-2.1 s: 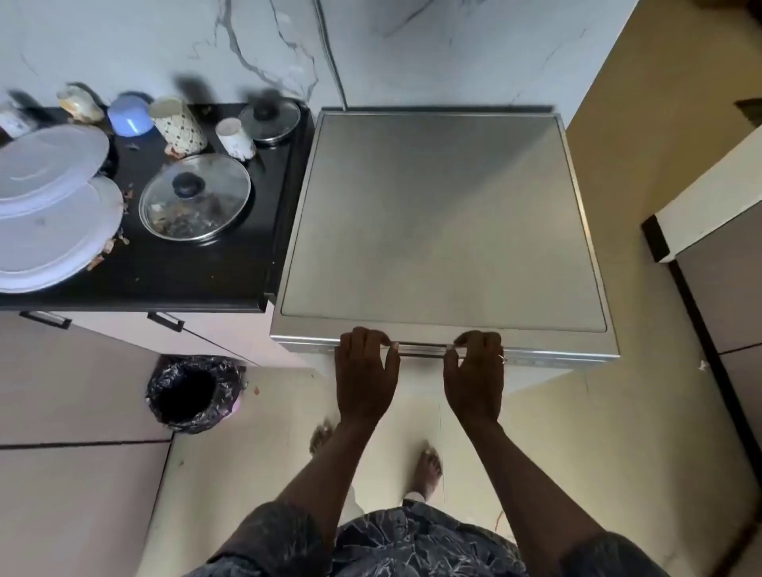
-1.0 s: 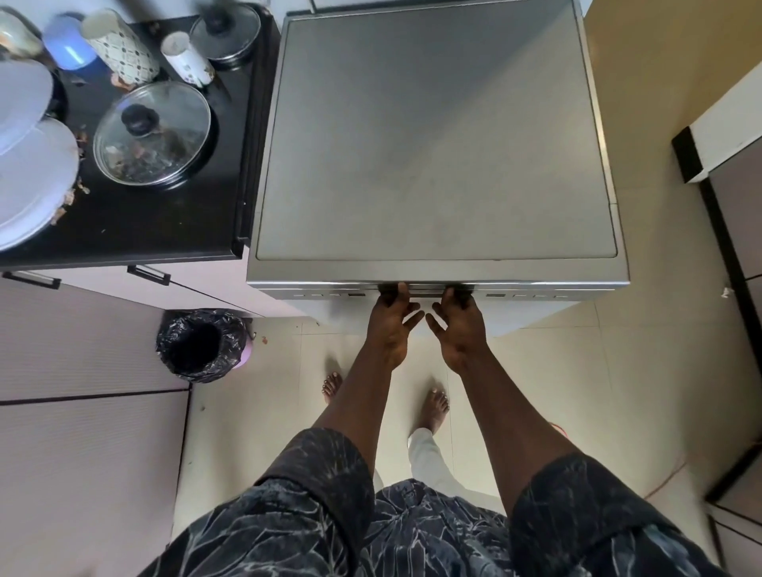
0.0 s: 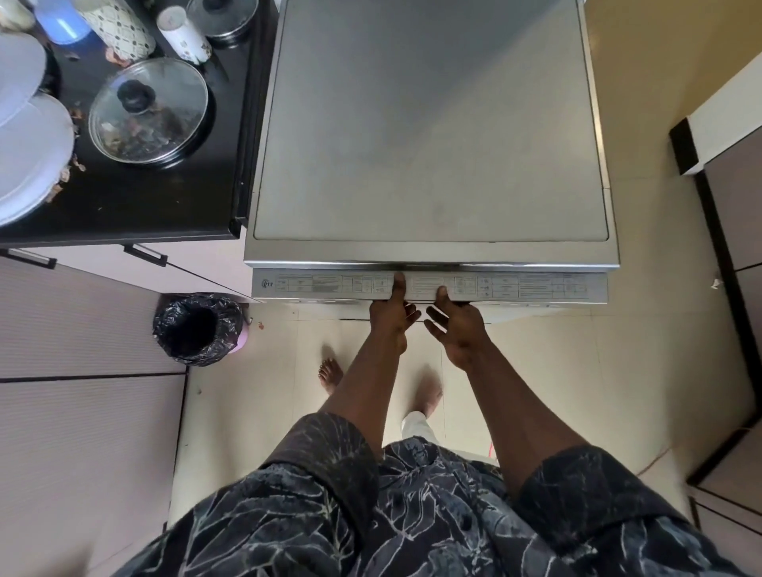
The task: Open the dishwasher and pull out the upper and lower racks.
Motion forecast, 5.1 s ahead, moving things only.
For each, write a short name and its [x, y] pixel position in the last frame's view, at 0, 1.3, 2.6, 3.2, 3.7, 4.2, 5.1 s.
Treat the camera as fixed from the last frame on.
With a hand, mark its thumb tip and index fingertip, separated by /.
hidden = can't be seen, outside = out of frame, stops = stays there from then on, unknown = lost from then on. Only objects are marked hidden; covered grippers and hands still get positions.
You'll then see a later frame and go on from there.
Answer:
stainless steel dishwasher door: [429, 300] [423, 350] [419, 412] [418, 412] [415, 406] stops
left hand: [404, 275]/[407, 289] [333, 368]/[279, 346] [374, 495]/[374, 465] [374, 517]/[378, 494] [387, 518]/[383, 485] [388, 510]/[383, 480] [389, 485]/[383, 459]
right hand: [439, 289]/[433, 292] [437, 382]/[456, 337] [446, 506]/[445, 477] [439, 541]/[438, 515] [435, 548]/[435, 518] [433, 546]/[434, 514] [423, 494]/[428, 471]

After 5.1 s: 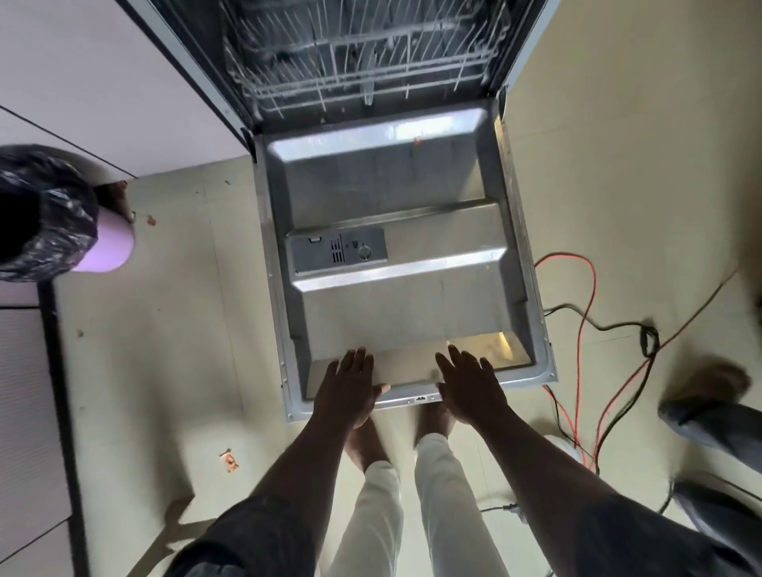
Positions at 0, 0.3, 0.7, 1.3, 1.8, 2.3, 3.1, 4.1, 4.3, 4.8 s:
upper wire dishwasher rack: outside outside outside outside outside outside outside [391, 47] [403, 37] [403, 37]
left hand: [384, 380]/[368, 347] [381, 307]/[354, 265] [341, 43]/outside outside outside [320, 63]/outside [332, 219]/[310, 138] [351, 335]/[328, 246] [347, 320]/[312, 238] [122, 295]/[61, 132]
right hand: [440, 383]/[441, 350] [427, 300]/[433, 262] [419, 47]/outside outside outside [472, 26]/outside [491, 208]/[479, 113] [505, 342]/[510, 252] [482, 301]/[493, 226] [339, 232]/[421, 99]

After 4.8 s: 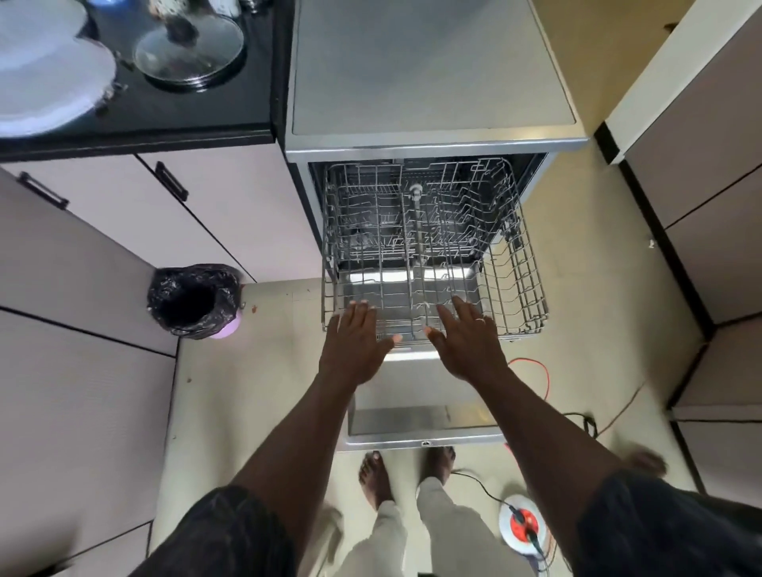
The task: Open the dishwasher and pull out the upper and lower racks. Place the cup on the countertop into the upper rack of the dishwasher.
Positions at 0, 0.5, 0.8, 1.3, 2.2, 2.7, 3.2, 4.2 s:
left hand: [395, 333]/[372, 303] [332, 302]/[303, 276] [297, 270]/[265, 250] [143, 199]/[163, 197] [107, 102]/[119, 102] [131, 50]/[120, 37] outside outside
right hand: [428, 327]/[440, 304] [360, 292]/[377, 267] [312, 268]/[324, 241] [198, 203]/[239, 191] [155, 95]/[182, 79] [163, 26]/[180, 4] outside outside

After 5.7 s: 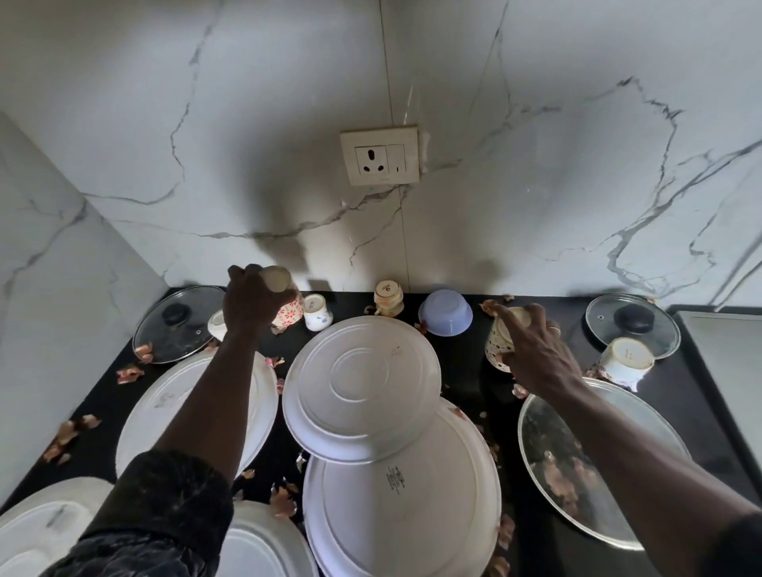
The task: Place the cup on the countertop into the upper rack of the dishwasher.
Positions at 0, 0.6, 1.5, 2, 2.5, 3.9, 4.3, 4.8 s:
red floral mug: [282, 300] [391, 350] outside outside outside outside outside outside
cream mug with black dots: [507, 338] [521, 366] outside hidden outside outside outside outside
left hand: [297, 297]/[263, 280] [410, 372]/[386, 334] outside outside outside outside outside outside
right hand: [504, 363]/[494, 309] [517, 395]/[509, 331] outside unknown

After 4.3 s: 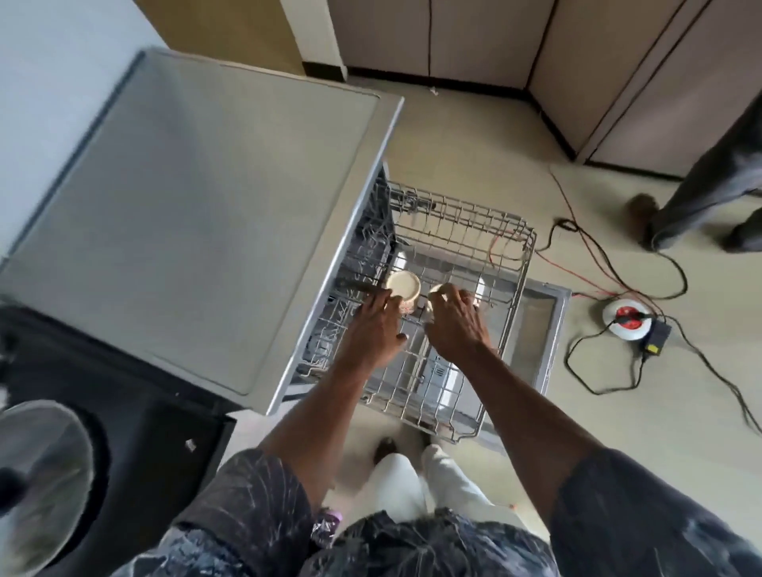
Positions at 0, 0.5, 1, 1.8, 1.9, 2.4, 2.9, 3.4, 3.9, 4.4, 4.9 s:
small cup with orange pattern: outside outside outside outside outside outside outside [8, 420] [236, 329] [387, 342] [412, 331]
small white cup: outside outside outside outside outside outside outside [35, 408] [301, 335] [465, 380] [439, 340]
left hand: [407, 335]/[397, 293] [235, 364]/[210, 329] outside outside outside outside outside [25, 444]/outside [249, 356]/[226, 305] [393, 375]/[386, 320] [401, 336]/[417, 303]
right hand: [429, 323]/[431, 299] [280, 327]/[273, 295] [22, 450]/outside outside outside outside outside [60, 398]/[12, 370] [314, 337]/[298, 291] [457, 388]/[471, 348] [437, 356]/[446, 325]

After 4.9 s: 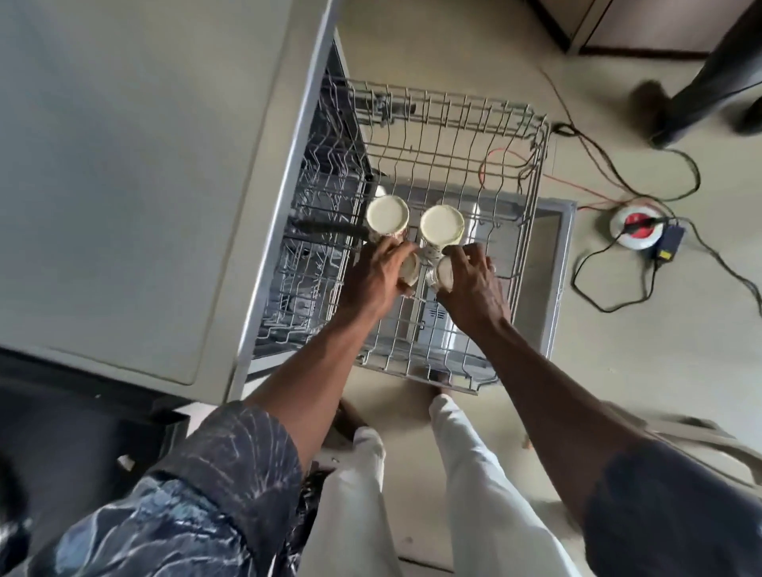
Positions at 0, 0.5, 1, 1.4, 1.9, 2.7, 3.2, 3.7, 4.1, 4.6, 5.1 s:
small white cup: [444, 274] [436, 276] [433, 277] [433, 277] [413, 288] [413, 288] [413, 288] hidden hidden hidden hidden
left hand: [394, 278]/[409, 233] [395, 285]/[403, 243] [405, 290]/[408, 253] [398, 291]/[401, 251] [398, 308]/[381, 260] [348, 318]/[314, 274] [80, 419]/[26, 398] outside outside outside outside
right hand: [442, 294]/[448, 255] [431, 298]/[440, 256] [424, 300]/[435, 256] [428, 299]/[433, 258] [432, 306]/[443, 267] [368, 299]/[367, 248] [117, 382]/[118, 316] outside outside outside outside

